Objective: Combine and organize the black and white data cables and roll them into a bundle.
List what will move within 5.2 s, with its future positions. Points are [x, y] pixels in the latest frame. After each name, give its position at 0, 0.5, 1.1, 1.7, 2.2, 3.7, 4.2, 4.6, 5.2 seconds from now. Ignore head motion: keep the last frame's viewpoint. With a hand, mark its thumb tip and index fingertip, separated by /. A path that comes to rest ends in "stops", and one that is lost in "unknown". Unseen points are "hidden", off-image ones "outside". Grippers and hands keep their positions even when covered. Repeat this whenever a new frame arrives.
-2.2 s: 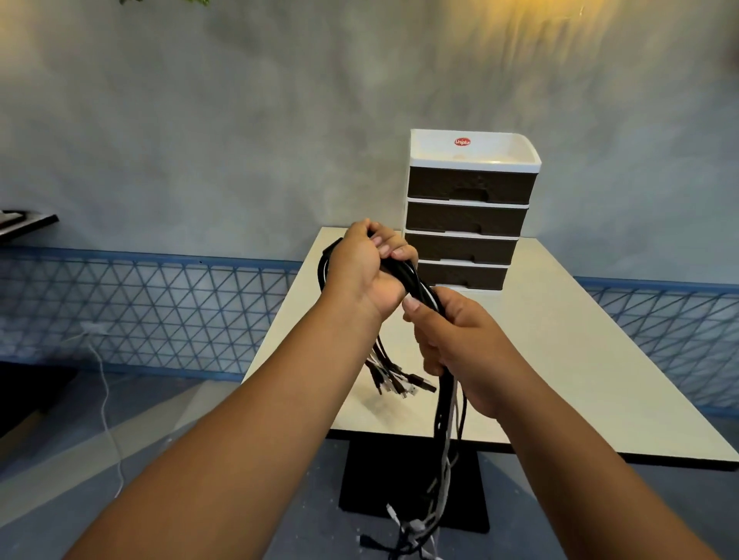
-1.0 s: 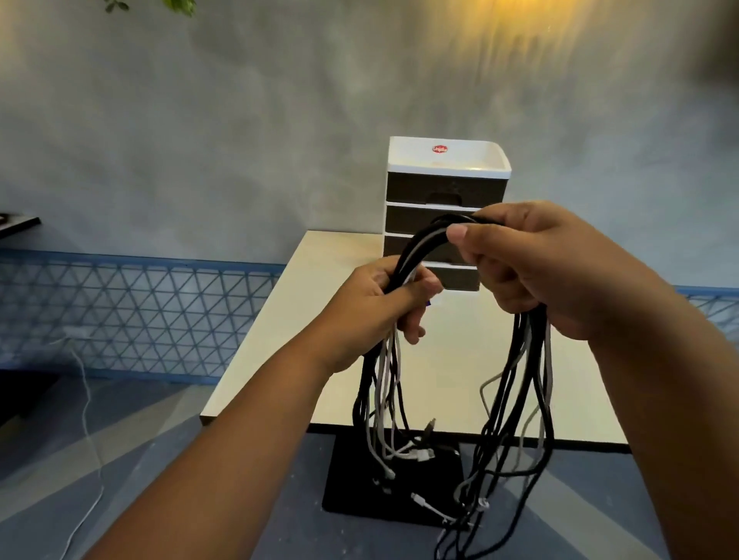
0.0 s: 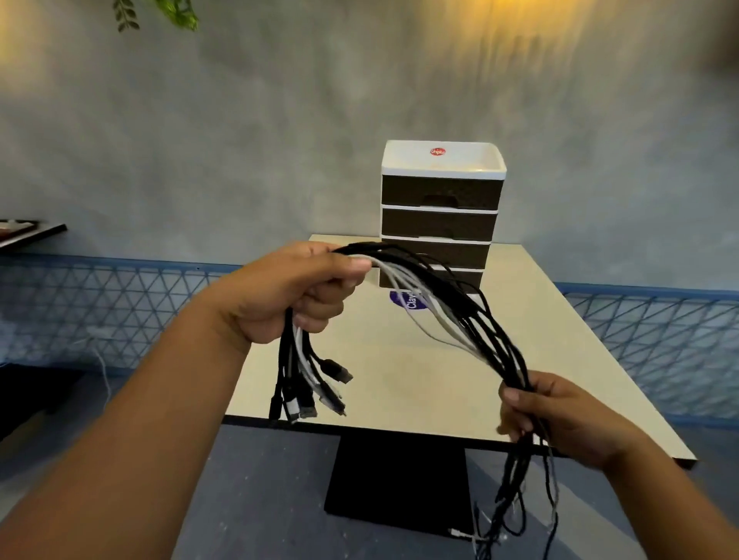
bundle of black and white cables: [462, 312] [498, 311] [434, 280] [415, 302] [395, 289] [461, 313] [517, 292] [542, 312] [427, 317]
left hand: [371, 266]/[337, 281] [488, 271]/[452, 276] [362, 182]/[339, 206] [379, 236]/[352, 252] [364, 223]/[337, 242] [396, 259]/[374, 280] [416, 364]/[386, 383] [422, 364]/[397, 393] [388, 207]/[371, 222]
right hand: [503, 403]/[513, 412] [497, 308]/[495, 238] [443, 378]/[429, 403] [441, 238]/[448, 262] [384, 298]/[389, 265] [465, 383]/[493, 396] [572, 299]/[610, 315] [593, 322]/[635, 336] [426, 451]/[440, 470]

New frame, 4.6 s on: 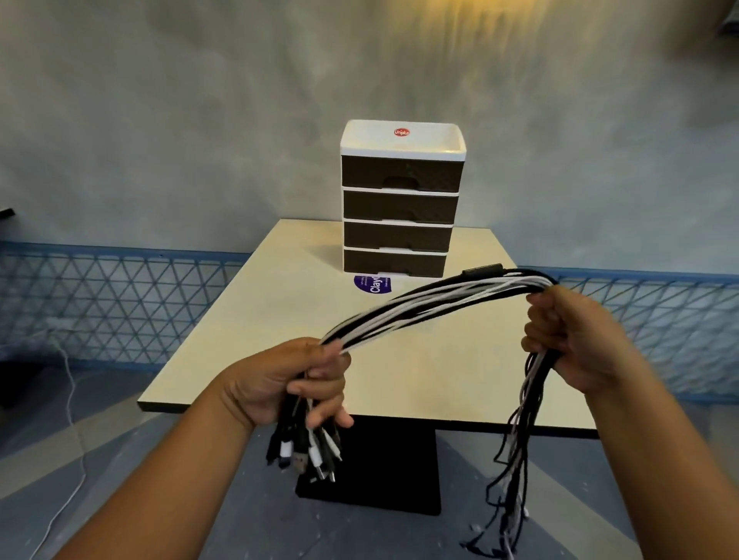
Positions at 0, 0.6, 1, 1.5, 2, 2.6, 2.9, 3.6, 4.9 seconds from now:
bundle of black and white cables: [473, 291] [364, 299] [319, 338] [314, 370] [345, 370] [336, 341] [332, 286] [306, 265] [307, 373]
left hand: [350, 346]/[323, 376] [316, 183]/[294, 198] [304, 214]/[309, 242] [369, 315]/[367, 335] [360, 344]/[341, 357] [328, 287]/[316, 289] [298, 205]/[296, 222] [260, 183]/[262, 202] [303, 286]/[368, 351]
right hand: [530, 301]/[564, 314] [369, 433]/[382, 451] [332, 425]/[345, 426] [315, 373]/[323, 356] [343, 348]/[363, 309] [386, 310]/[385, 297] [369, 347]/[376, 359] [338, 391]/[344, 401] [312, 373]/[319, 338]

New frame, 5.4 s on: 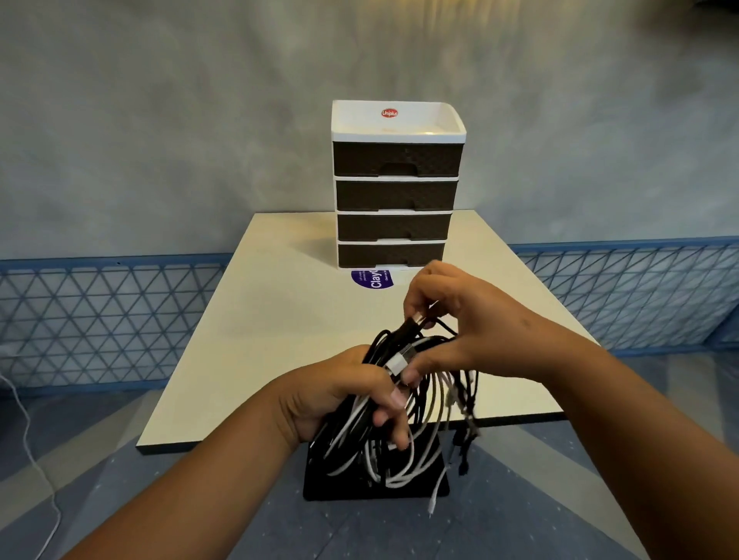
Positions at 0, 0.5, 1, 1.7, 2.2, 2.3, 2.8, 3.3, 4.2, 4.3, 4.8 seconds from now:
bundle of black and white cables: [390, 416] [389, 417] [377, 380] [353, 321] [369, 311] [374, 317] [417, 342] [453, 334] [395, 339] [393, 335] [408, 330]
left hand: [402, 405]/[412, 393] [376, 392]/[394, 374] [369, 360]/[377, 353] [342, 299]/[327, 300] [357, 290]/[342, 288] [370, 294]/[356, 293] [415, 315]/[405, 309] [434, 305]/[428, 306] [377, 314]/[382, 314] [378, 310]/[382, 311] [408, 313]/[409, 303]
right hand: [402, 376]/[402, 324] [401, 377]/[382, 342] [397, 348]/[391, 343] [424, 360]/[417, 357] [488, 313]/[481, 312] [498, 306]/[485, 294] [539, 251]/[523, 232] [515, 280]/[476, 272] [497, 282]/[494, 280] [430, 320]/[425, 322] [400, 328]/[391, 341]

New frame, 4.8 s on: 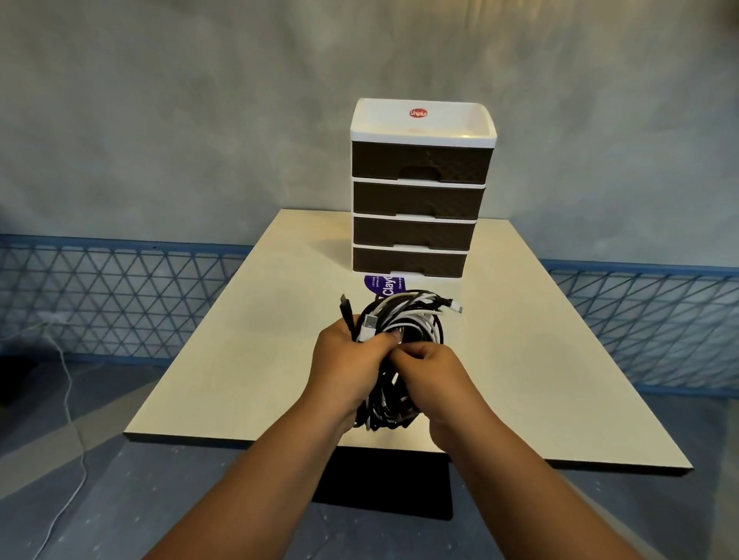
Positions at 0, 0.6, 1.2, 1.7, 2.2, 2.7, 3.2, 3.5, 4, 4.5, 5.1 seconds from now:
bundle of black and white cables: [395, 352] [364, 352] [354, 381] [378, 442] [420, 386] [416, 383] [392, 361] [400, 357] [397, 362] [390, 376] [436, 410]
left hand: [396, 333]/[398, 322] [356, 323]/[360, 319] [358, 343]/[355, 342] [395, 399]/[378, 389] [422, 355]/[407, 362] [417, 347]/[419, 339] [386, 328]/[385, 328] [401, 330]/[394, 316] [409, 337]/[398, 315] [403, 349]/[396, 333] [439, 380]/[435, 370]
right hand: [386, 348]/[375, 361] [415, 334]/[406, 366] [481, 367]/[474, 380] [525, 321]/[496, 322] [451, 350]/[448, 353] [439, 332]/[422, 339] [472, 313]/[460, 316] [410, 354]/[388, 342] [393, 362]/[378, 357] [406, 367]/[400, 375] [449, 390]/[443, 394]

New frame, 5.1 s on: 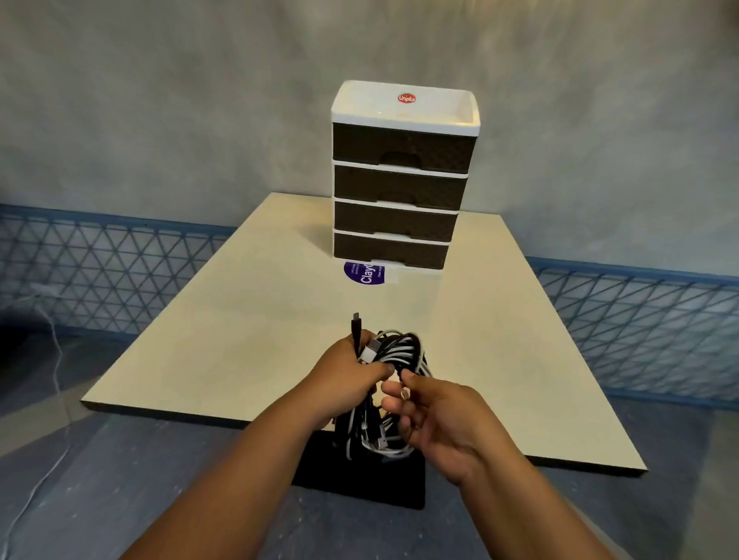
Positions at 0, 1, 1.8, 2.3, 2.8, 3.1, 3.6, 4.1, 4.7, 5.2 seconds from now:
bundle of black and white cables: [383, 395] [360, 365] [356, 356] [356, 355] [358, 359] stops
left hand: [391, 366]/[390, 356] [358, 327]/[357, 324] [331, 311]/[330, 309] [347, 316]/[350, 317] [345, 312]/[351, 321] [343, 313]/[351, 312] [343, 311]/[349, 312] [352, 313]/[353, 316] [353, 308]/[354, 327] [351, 309]/[353, 322]
right hand: [397, 375]/[389, 379] [364, 324]/[361, 311] [364, 311]/[356, 311] [363, 309]/[358, 306] [366, 308]/[362, 316] [368, 308]/[371, 302] [360, 318]/[359, 308] [360, 310]/[358, 311] [364, 305]/[360, 310] [372, 306]/[362, 313]

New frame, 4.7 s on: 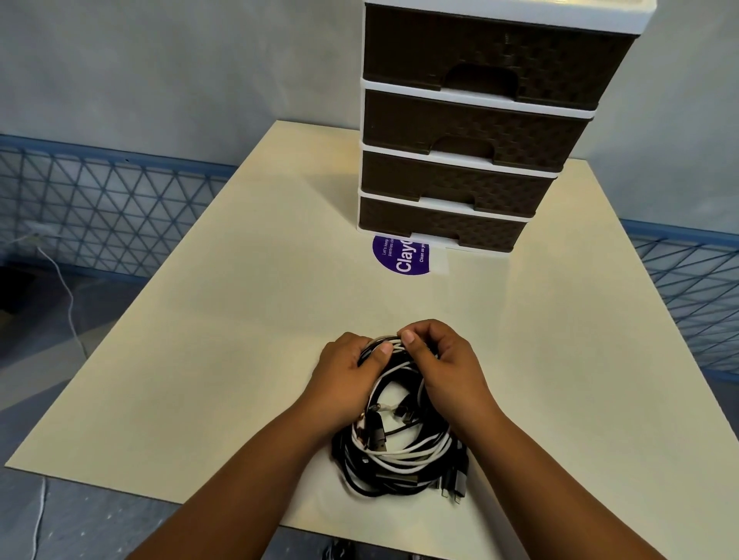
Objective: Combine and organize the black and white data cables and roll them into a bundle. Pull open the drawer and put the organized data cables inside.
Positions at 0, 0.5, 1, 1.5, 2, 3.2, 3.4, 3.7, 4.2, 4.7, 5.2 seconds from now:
bundle of black and white cables: [398, 419] [399, 421] [397, 419] [399, 417] [400, 411] [408, 392] stops
dark brown plastic drawer: [440, 225] [440, 225] [440, 225] [440, 225] [440, 225] [440, 225] [440, 225] [441, 225] [443, 235] [443, 271] [452, 276]
left hand: [389, 337]/[388, 357] [386, 339]/[388, 356] [386, 336]/[387, 352] [371, 340]/[369, 317] [382, 351]/[387, 325] [386, 175]/[385, 159] [481, 63]/[479, 5] [494, 21]/outside outside outside [415, 199]/[410, 186]
right hand: [405, 330]/[399, 337] [417, 330]/[401, 341] [418, 329]/[402, 343] [475, 335]/[457, 326] [439, 370]/[445, 343] [502, 280]/[495, 273] [459, 243]/[448, 246] [445, 218]/[439, 221] [448, 220]/[437, 230] [443, 258]/[433, 267] [482, 302]/[470, 305]

